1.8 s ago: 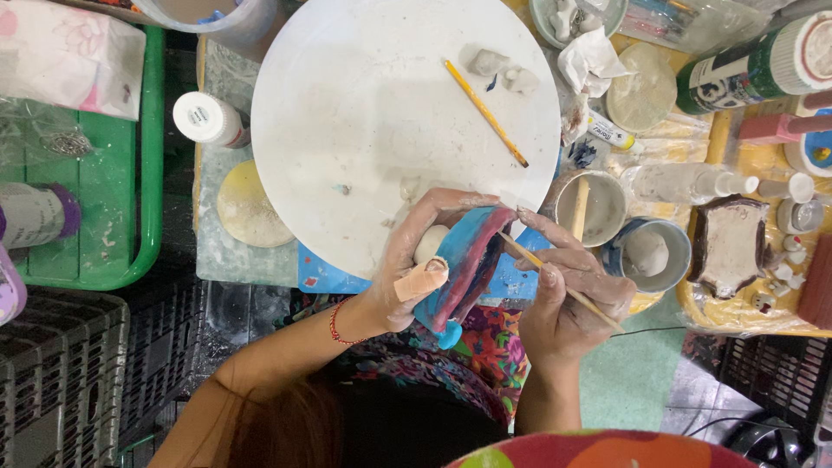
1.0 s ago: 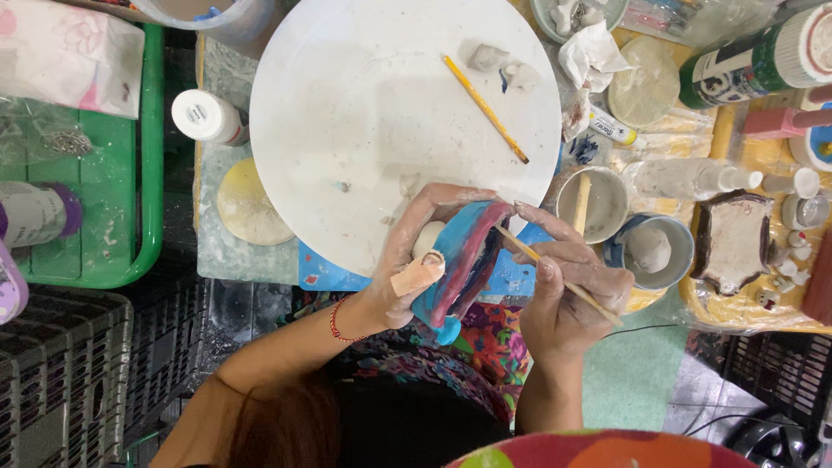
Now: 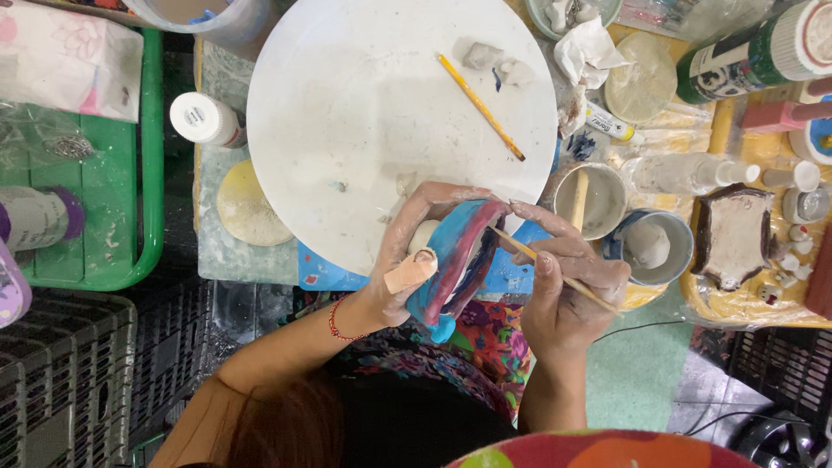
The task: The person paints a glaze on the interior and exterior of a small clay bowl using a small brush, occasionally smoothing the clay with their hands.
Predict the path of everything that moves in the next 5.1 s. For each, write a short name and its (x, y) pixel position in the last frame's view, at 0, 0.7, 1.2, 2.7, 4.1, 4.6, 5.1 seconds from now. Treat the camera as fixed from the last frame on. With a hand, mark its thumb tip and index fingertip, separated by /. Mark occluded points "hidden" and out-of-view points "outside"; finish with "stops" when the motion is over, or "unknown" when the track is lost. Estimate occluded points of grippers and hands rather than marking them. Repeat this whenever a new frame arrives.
blue and maroon painted clay bowl: (455, 263) (455, 262) (455, 261) (435, 242) (442, 264) stops
thin wooden sculpting tool: (555, 270) (555, 274) (570, 270) (504, 342) (496, 342) (497, 344) (518, 340)
left hand: (434, 257)/(477, 196) (431, 257)/(477, 198) (432, 254)/(477, 196) (386, 186)/(468, 188) (414, 269)/(451, 240) (415, 266)/(449, 236) (420, 273)/(453, 241)
right hand: (548, 254)/(560, 258) (548, 258)/(555, 264) (565, 259)/(585, 253) (497, 333)/(488, 338) (471, 319)/(474, 322) (469, 320)/(474, 322) (517, 336)/(510, 318)

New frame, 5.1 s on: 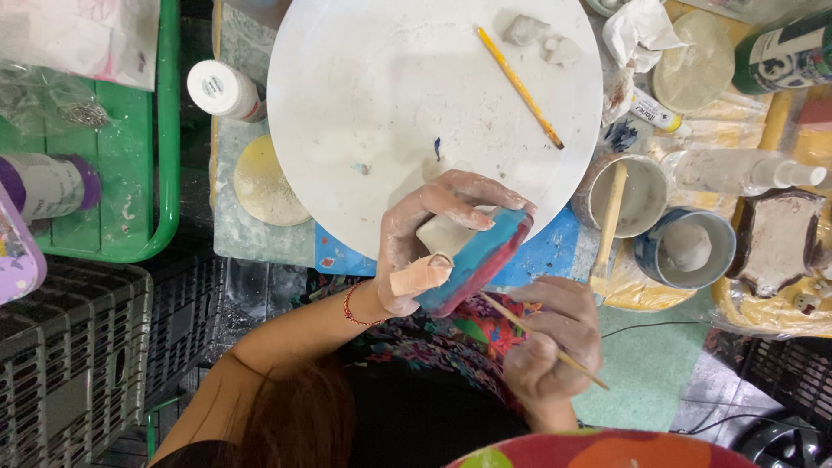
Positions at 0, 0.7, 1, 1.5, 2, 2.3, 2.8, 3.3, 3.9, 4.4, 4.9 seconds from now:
thin wooden sculpting tool: (542, 339) (540, 306) (539, 293) (537, 273) (566, 277) (568, 279) (551, 343) (512, 321) (518, 315) (520, 312) (570, 340)
left hand: (446, 265)/(482, 233) (458, 271)/(490, 240) (468, 270)/(493, 241) (455, 262)/(493, 232) (452, 258)/(489, 229) (445, 258)/(486, 224) (440, 253)/(487, 214) (452, 245)/(486, 213) (452, 242)/(485, 211) (439, 251)/(487, 210) (458, 246)/(487, 215)
right hand: (543, 336)/(534, 316) (468, 290)/(480, 260) (460, 291)/(479, 260) (499, 271)/(512, 261) (523, 267)/(534, 262) (525, 268)/(536, 263) (549, 354)/(552, 348) (500, 308)/(507, 298) (494, 309)/(511, 294) (499, 303)/(515, 289) (553, 297)/(544, 299)

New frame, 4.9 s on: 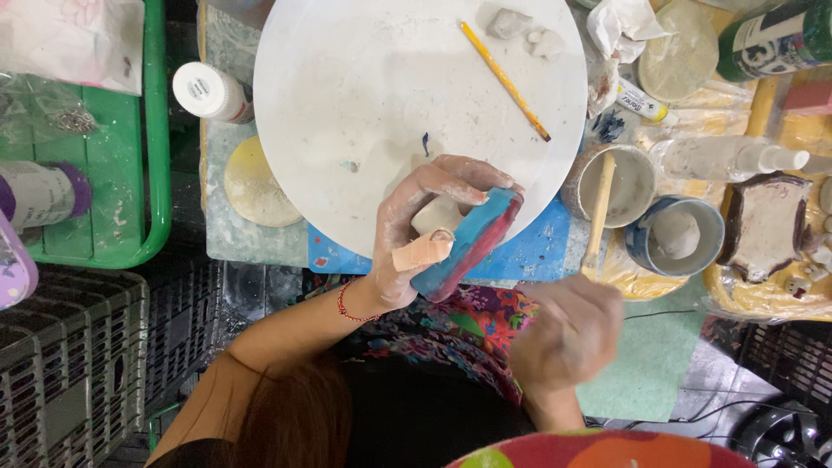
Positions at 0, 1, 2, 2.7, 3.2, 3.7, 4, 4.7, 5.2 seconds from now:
thin wooden sculpting tool: (562, 331) (528, 256) (645, 278) (654, 116) (734, 333) (519, 285) stops
left hand: (444, 239)/(474, 207) (452, 239)/(475, 208) (448, 232)/(474, 202) (447, 226)/(472, 194) (446, 225)/(477, 191) (429, 223)/(467, 171) (429, 222)/(461, 184) (441, 231)/(467, 187) (450, 232)/(471, 188)
right hand: (544, 289)/(535, 291) (500, 242)/(514, 233) (611, 209)/(621, 212) (630, 109)/(648, 107) (746, 339)/(667, 305) (508, 270)/(524, 273) (505, 265)/(518, 264) (508, 262)/(520, 263) (501, 261)/(519, 262)

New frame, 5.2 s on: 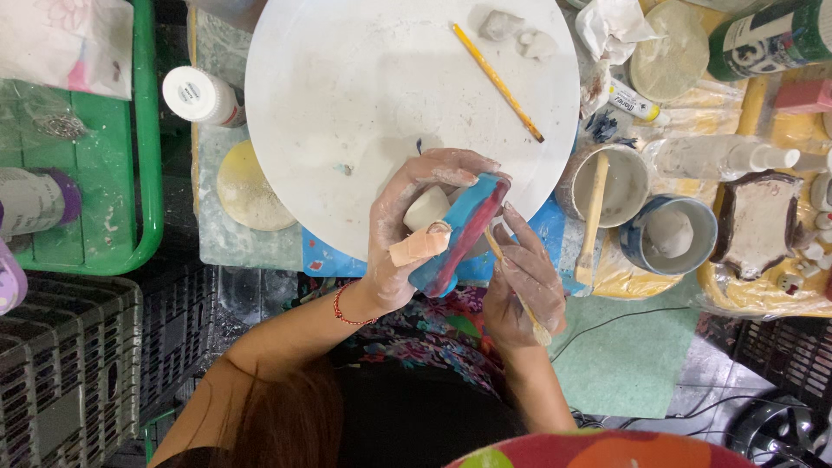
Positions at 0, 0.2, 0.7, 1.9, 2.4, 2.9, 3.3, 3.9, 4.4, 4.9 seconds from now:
thin wooden sculpting tool: (516, 285) (515, 284) (516, 284) (508, 278) (506, 278) (497, 274) (507, 275) (518, 271) stops
left hand: (445, 235)/(465, 190) (442, 232)/(463, 186) (444, 231)/(464, 188) (433, 221)/(460, 181) (431, 221)/(458, 182) (427, 220)/(458, 179) (430, 220)/(459, 181) (433, 219)/(462, 180) (441, 222)/(467, 181) (429, 215)/(461, 174)
right hand: (496, 262)/(515, 263) (495, 261)/(509, 261) (497, 261)/(510, 265) (492, 255)/(500, 255) (488, 259)/(499, 256) (486, 251)/(490, 248) (491, 255)/(501, 253) (501, 253)/(509, 249) (503, 252)/(507, 246) (498, 254)/(505, 254)

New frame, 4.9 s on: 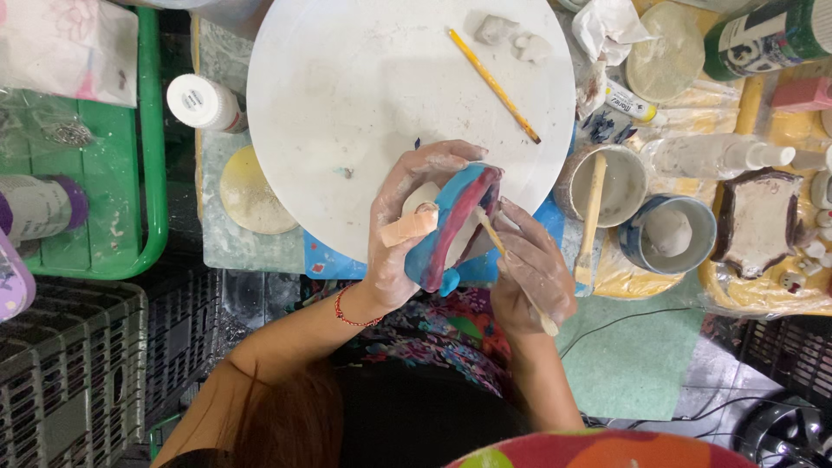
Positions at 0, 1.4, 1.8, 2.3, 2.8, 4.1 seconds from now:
left hand: (428, 215)/(460, 175) (445, 230)/(458, 168) (444, 226)/(462, 166) (449, 234)/(463, 172) (448, 228)/(466, 171) (447, 226)/(460, 164)
right hand: (498, 255)/(505, 255) (500, 251)/(503, 252) (516, 248)/(518, 241) (510, 249)/(509, 238) (515, 250)/(513, 241) (504, 233)/(506, 238)

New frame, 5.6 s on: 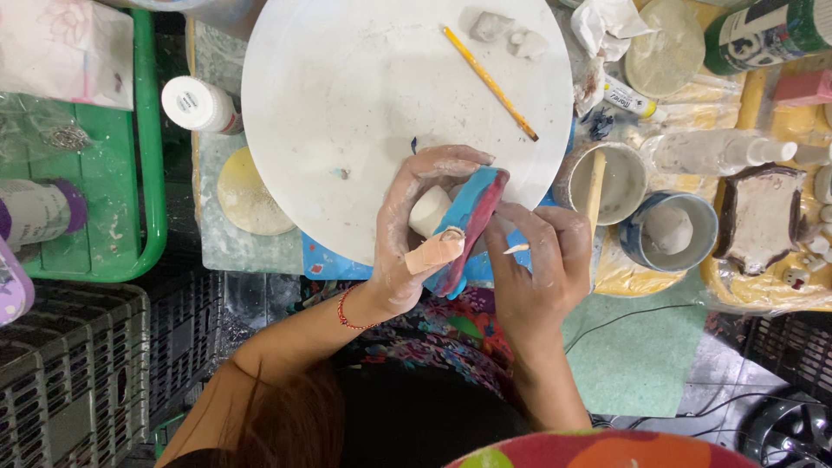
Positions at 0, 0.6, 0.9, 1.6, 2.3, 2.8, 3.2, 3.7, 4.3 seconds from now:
thin wooden sculpting tool: (519, 248) (506, 236) (528, 235) (555, 241) (649, 126) (683, 135) (612, 310) (510, 258) (512, 254)
left hand: (459, 243)/(465, 178) (455, 242)/(461, 177) (455, 240)/(461, 175) (453, 238)/(461, 175) (452, 237)/(463, 169) (452, 234)/(463, 169) (434, 217)/(462, 150) (428, 215)/(458, 148) (428, 216)/(455, 154)
right hand: (489, 219)/(510, 206) (497, 222)/(504, 206) (501, 210)/(511, 207) (521, 211)/(531, 209) (621, 116)/(631, 117) (645, 126)/(652, 114) (647, 341)/(578, 273) (495, 235)/(512, 241) (494, 229)/(508, 237)

